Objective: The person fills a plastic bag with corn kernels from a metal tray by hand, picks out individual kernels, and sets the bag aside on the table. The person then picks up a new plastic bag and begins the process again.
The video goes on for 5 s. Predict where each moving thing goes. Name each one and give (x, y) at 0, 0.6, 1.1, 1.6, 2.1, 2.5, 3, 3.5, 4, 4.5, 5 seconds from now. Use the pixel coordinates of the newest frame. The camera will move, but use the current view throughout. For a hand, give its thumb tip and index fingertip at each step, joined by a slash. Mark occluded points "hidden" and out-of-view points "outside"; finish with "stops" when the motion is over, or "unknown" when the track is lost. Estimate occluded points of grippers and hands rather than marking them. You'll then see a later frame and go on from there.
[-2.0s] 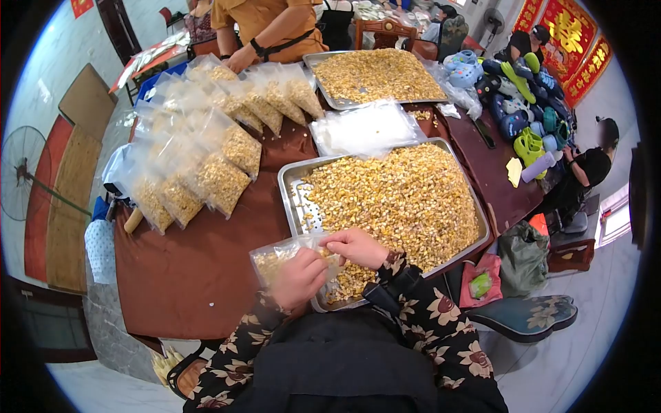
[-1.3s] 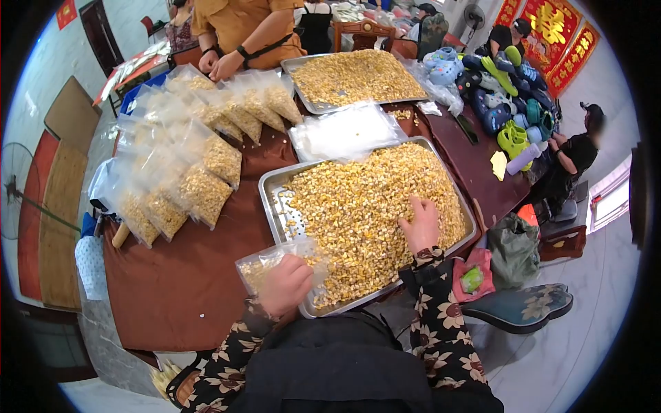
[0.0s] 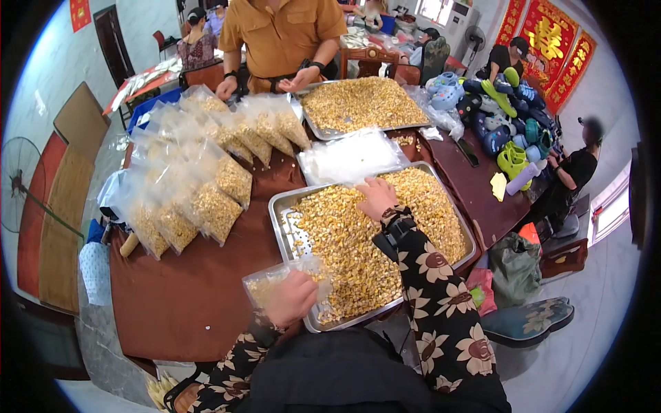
clear plastic bag partly filled with corn: (283, 284) (282, 283) (280, 283) (281, 282) (282, 282) (282, 282) (273, 288) (262, 289) (261, 289) (265, 288) (261, 295)
left hand: (315, 292)/(315, 289) (316, 292)/(316, 288) (316, 293)/(315, 288) (315, 292)/(314, 288) (316, 292)/(315, 289) (315, 291)/(315, 287) (269, 295)/(269, 293) (281, 281)/(267, 279) (287, 284)/(282, 285) (264, 289)/(259, 280) (256, 297)/(254, 289)
right hand: (361, 202)/(360, 187) (377, 232)/(375, 227) (317, 276)/(310, 271) (366, 237)/(365, 224) (377, 242)/(376, 233) (326, 267)/(321, 266) (355, 253)/(351, 249) (377, 242)/(377, 233) (315, 274)/(316, 269) (274, 276)/(282, 282) (288, 277)/(292, 281)

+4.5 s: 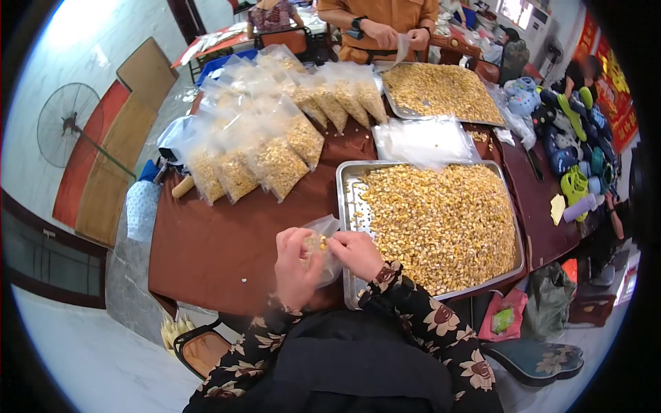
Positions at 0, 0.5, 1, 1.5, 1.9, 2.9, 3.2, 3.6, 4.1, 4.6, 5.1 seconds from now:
clear plastic bag partly filled with corn: (318, 251) (311, 257) (323, 253) (324, 244) (320, 245) (333, 248) (331, 249) stops
left hand: (318, 251)/(315, 240) (306, 257)/(306, 249) (340, 268)/(339, 239) (346, 259)/(346, 230) (347, 260)/(353, 236) (361, 258)/(360, 227) (358, 260)/(356, 227) stops
right hand: (330, 241)/(336, 249) (344, 244)/(347, 250) (366, 256)/(369, 254) (367, 246)/(369, 237) (366, 250)/(367, 238) (403, 235)/(399, 233) (362, 247)/(356, 237) (395, 237)/(397, 234) (388, 260)/(386, 253) (367, 240)/(361, 239) (374, 262)/(373, 251)

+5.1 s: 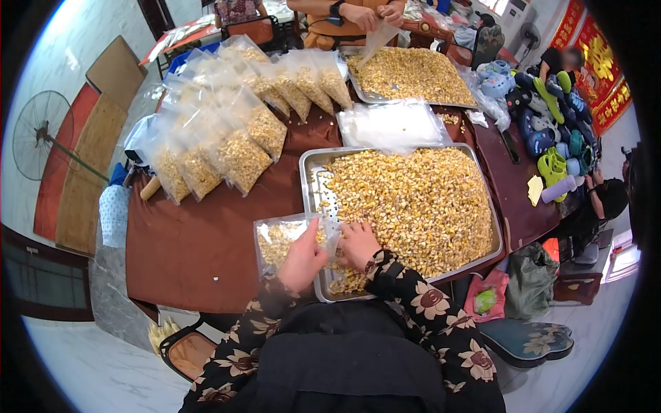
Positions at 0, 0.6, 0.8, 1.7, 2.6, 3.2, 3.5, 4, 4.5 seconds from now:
left hand: (322, 251)/(317, 218) (323, 252)/(318, 218) (323, 252)/(317, 217) (322, 254)/(313, 220) (326, 254)/(316, 219) (325, 257)/(318, 222) (326, 257)/(321, 221) (325, 257)/(317, 221) (321, 255)/(325, 231)
right hand: (343, 253)/(341, 242) (349, 242)/(349, 238) (332, 236)/(328, 232) (341, 281)/(334, 270) (333, 232)/(330, 228) (341, 279)/(338, 274) (346, 275)/(338, 269) (336, 230)/(331, 229) (356, 248)/(355, 241)

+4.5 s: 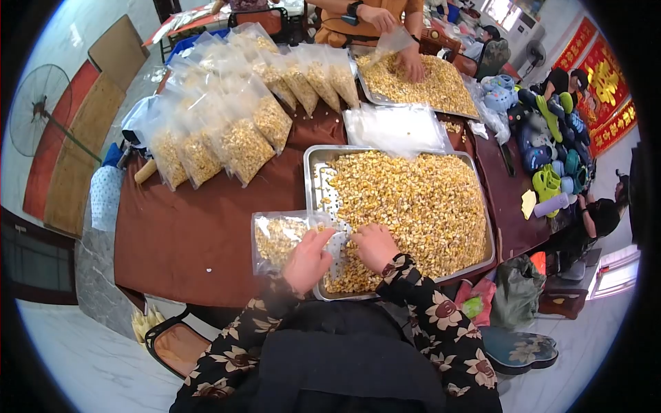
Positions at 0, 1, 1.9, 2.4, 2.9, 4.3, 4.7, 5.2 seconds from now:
left hand: (325, 253)/(330, 228) (323, 252)/(320, 223) (290, 237)/(289, 200) (327, 257)/(323, 223) (332, 257)/(326, 225) stops
right hand: (357, 247)/(356, 240) (333, 235)/(329, 234) (340, 286)/(328, 277) (345, 282)/(336, 274) (336, 238)/(336, 234) (348, 273)/(344, 270) (343, 244)/(343, 241) (354, 263)/(354, 257)

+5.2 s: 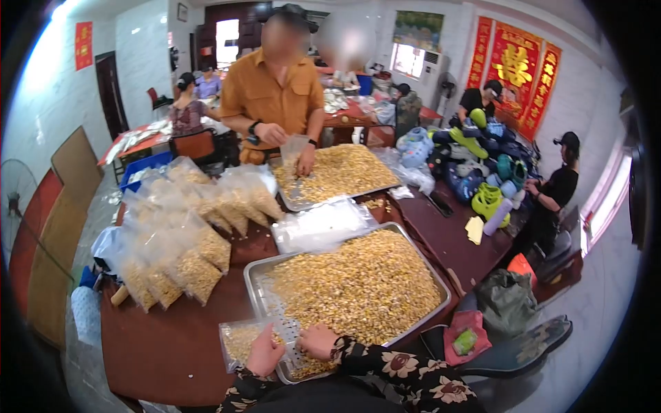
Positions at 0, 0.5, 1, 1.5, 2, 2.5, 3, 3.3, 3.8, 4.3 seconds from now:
right hand: (308, 348)/(306, 343) (307, 365)/(303, 364) (301, 333)/(301, 327) (294, 329)/(292, 324) (312, 356)/(303, 349) (287, 335)/(285, 328) (295, 340)/(293, 336) (303, 370)/(293, 367) (310, 347)/(304, 341) (281, 328)/(277, 326)

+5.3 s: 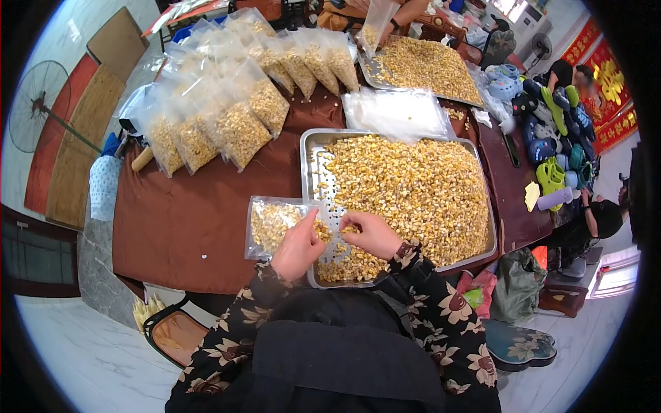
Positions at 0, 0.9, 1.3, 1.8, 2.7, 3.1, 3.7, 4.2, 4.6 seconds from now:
left hand: (319, 242)/(316, 209) (315, 245)/(310, 210) (300, 233)/(298, 196) (306, 235)/(305, 197) (327, 241)/(320, 205) (323, 242)/(318, 205) (323, 244)/(318, 207) (323, 241)/(317, 205) (307, 233)/(306, 196)
right hand: (342, 236)/(341, 228) (327, 265)/(325, 253) (341, 280)/(334, 277) (346, 272)/(337, 267) (345, 218)/(341, 210) (349, 256)/(342, 245) (349, 257)/(347, 253) (326, 220)/(323, 213) (331, 234)/(315, 226)

